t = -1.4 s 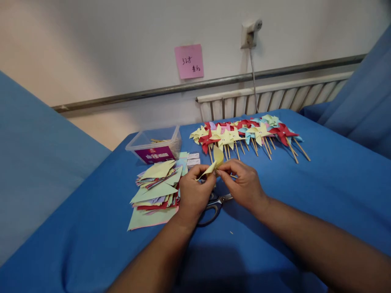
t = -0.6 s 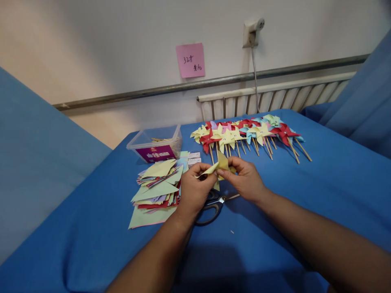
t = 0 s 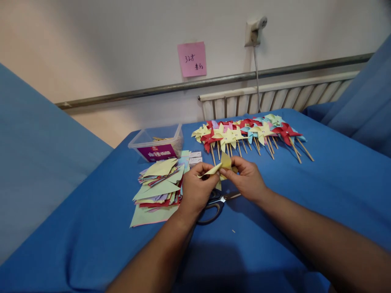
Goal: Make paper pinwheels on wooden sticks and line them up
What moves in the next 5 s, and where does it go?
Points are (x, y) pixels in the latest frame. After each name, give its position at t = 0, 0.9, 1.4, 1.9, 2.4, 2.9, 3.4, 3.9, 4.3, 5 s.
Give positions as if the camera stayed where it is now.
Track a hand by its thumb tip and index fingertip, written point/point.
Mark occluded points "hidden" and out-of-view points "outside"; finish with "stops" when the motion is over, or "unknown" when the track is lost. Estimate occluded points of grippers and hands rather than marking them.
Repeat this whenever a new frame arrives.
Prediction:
yellow paper pinwheel head: (221, 166) (219, 167) (228, 157) (215, 160) (212, 164) (218, 168) (210, 162) (195, 156) (200, 158) (208, 160)
wooden stick: hidden hidden (233, 175) hidden hidden hidden hidden hidden (229, 173) (240, 156)
left hand: (221, 173)/(216, 173) (220, 170)/(217, 169) (216, 168)/(212, 162) (223, 172)/(220, 162) (214, 164)/(214, 162) (221, 170)/(218, 166) (211, 164)/(206, 160) (197, 157)/(192, 154) (202, 160)/(198, 156) (210, 163)/(205, 159)
right hand: (220, 171)/(222, 170) (219, 169)/(218, 166) (229, 159)/(229, 159) (222, 174)/(217, 165) (222, 175)/(216, 169) (221, 167)/(224, 171) (229, 158)/(226, 164) (219, 186)/(211, 183) (228, 174)/(228, 171) (234, 155)/(234, 157)

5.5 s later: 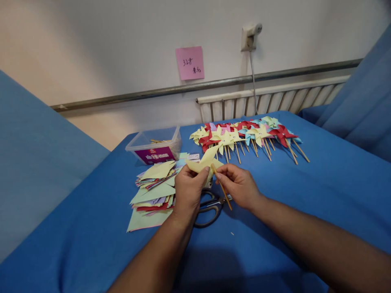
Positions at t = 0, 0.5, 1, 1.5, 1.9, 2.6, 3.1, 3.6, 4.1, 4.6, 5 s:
wooden stick: (224, 191) (219, 190) (219, 191) (220, 191) (219, 191) (216, 192) stops
left hand: (211, 167)/(204, 164) (214, 169)/(207, 165) (214, 169)/(208, 166) (214, 170)/(208, 166) (213, 169)/(208, 168) (213, 170)/(208, 168) (214, 171)/(209, 170) (214, 171)/(209, 172) (214, 172)/(209, 176) stops
right hand: (215, 176)/(214, 178) (213, 177)/(218, 180) (212, 179)/(216, 179) (211, 181)/(218, 180) (211, 182)/(218, 181) (212, 180)/(217, 181) (211, 181)/(219, 182) stops

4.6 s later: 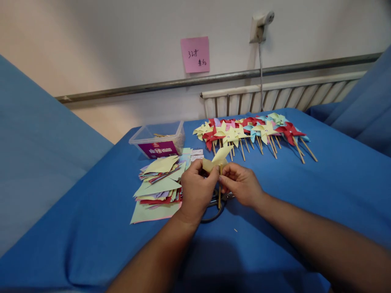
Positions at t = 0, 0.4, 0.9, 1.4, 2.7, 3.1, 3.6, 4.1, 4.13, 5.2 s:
wooden stick: (220, 189) (219, 189) (219, 189) (219, 189) (221, 185) (223, 181) (222, 181) (221, 189) (220, 189) (231, 184)
left hand: (218, 168)/(213, 172) (216, 169)/(213, 172) (217, 168)/(213, 172) (217, 168)/(213, 172) (216, 170)/(216, 168) (217, 170)/(218, 170) (217, 171)/(217, 171) (219, 167)/(215, 168) (219, 167)/(214, 167) (218, 163)/(212, 160)
right hand: (215, 177)/(223, 180) (214, 178)/(223, 181) (216, 177)/(223, 179) (217, 178)/(223, 180) (217, 178)/(222, 183) (218, 177)/(218, 181) (217, 178)/(217, 184) (216, 177)/(222, 183) (216, 177)/(222, 183) (222, 173)/(217, 165)

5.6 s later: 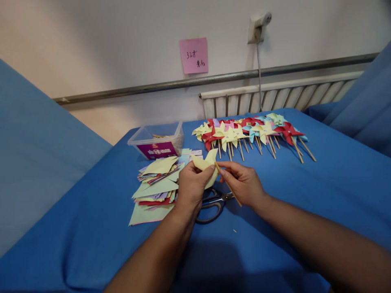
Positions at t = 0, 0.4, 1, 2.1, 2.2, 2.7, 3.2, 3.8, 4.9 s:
right hand: (219, 173)/(214, 165) (219, 172)/(215, 165) (219, 173)/(216, 164) (219, 173)/(215, 164) (219, 173)/(216, 164) (218, 174)/(216, 165) (219, 175)/(221, 174) (218, 174)/(223, 178) (218, 177)/(223, 181)

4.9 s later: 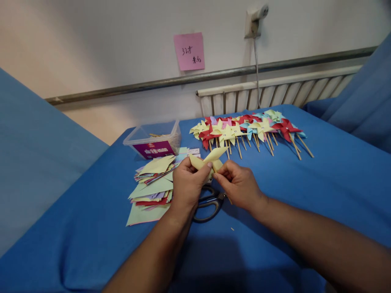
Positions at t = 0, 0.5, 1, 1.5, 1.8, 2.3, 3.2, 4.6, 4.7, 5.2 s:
wooden stick: (224, 190) (223, 189) (221, 188) (219, 189) (220, 189) (219, 190) (226, 193) (217, 171) stops
right hand: (215, 176)/(220, 179) (215, 172)/(219, 176) (214, 174)/(218, 177) (214, 176)/(218, 179) (214, 176)/(218, 179) (214, 176)/(218, 179) (216, 177)/(220, 182) (217, 178)/(210, 172) stops

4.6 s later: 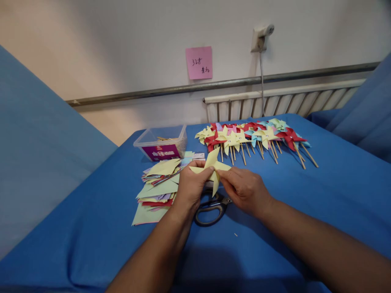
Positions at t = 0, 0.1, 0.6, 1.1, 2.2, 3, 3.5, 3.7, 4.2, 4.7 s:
yellow paper pinwheel head: (213, 168) (212, 168) (213, 168) (213, 168) (225, 157) (217, 166) (219, 167) (219, 167) (219, 169) (222, 175)
wooden stick: (223, 175) (223, 175) (225, 176) (224, 176) hidden (229, 191) (227, 193) (224, 195) (221, 197) (219, 205)
left hand: (217, 167)/(209, 166) (217, 167)/(209, 166) (218, 168)/(210, 165) (218, 168)/(210, 165) (216, 165)/(212, 161) (217, 165)/(214, 163) (218, 165)/(216, 168) (219, 166)/(217, 169) (218, 166)/(216, 168) (223, 170)/(221, 169)
right hand: (223, 181)/(216, 175) (223, 181)/(216, 176) (224, 180)/(217, 175) (223, 180)/(216, 174) (226, 169)/(229, 170) (217, 176)/(220, 178) (217, 178)/(219, 178) (216, 179)/(217, 178) (216, 180)/(215, 179) (227, 172)/(223, 169)

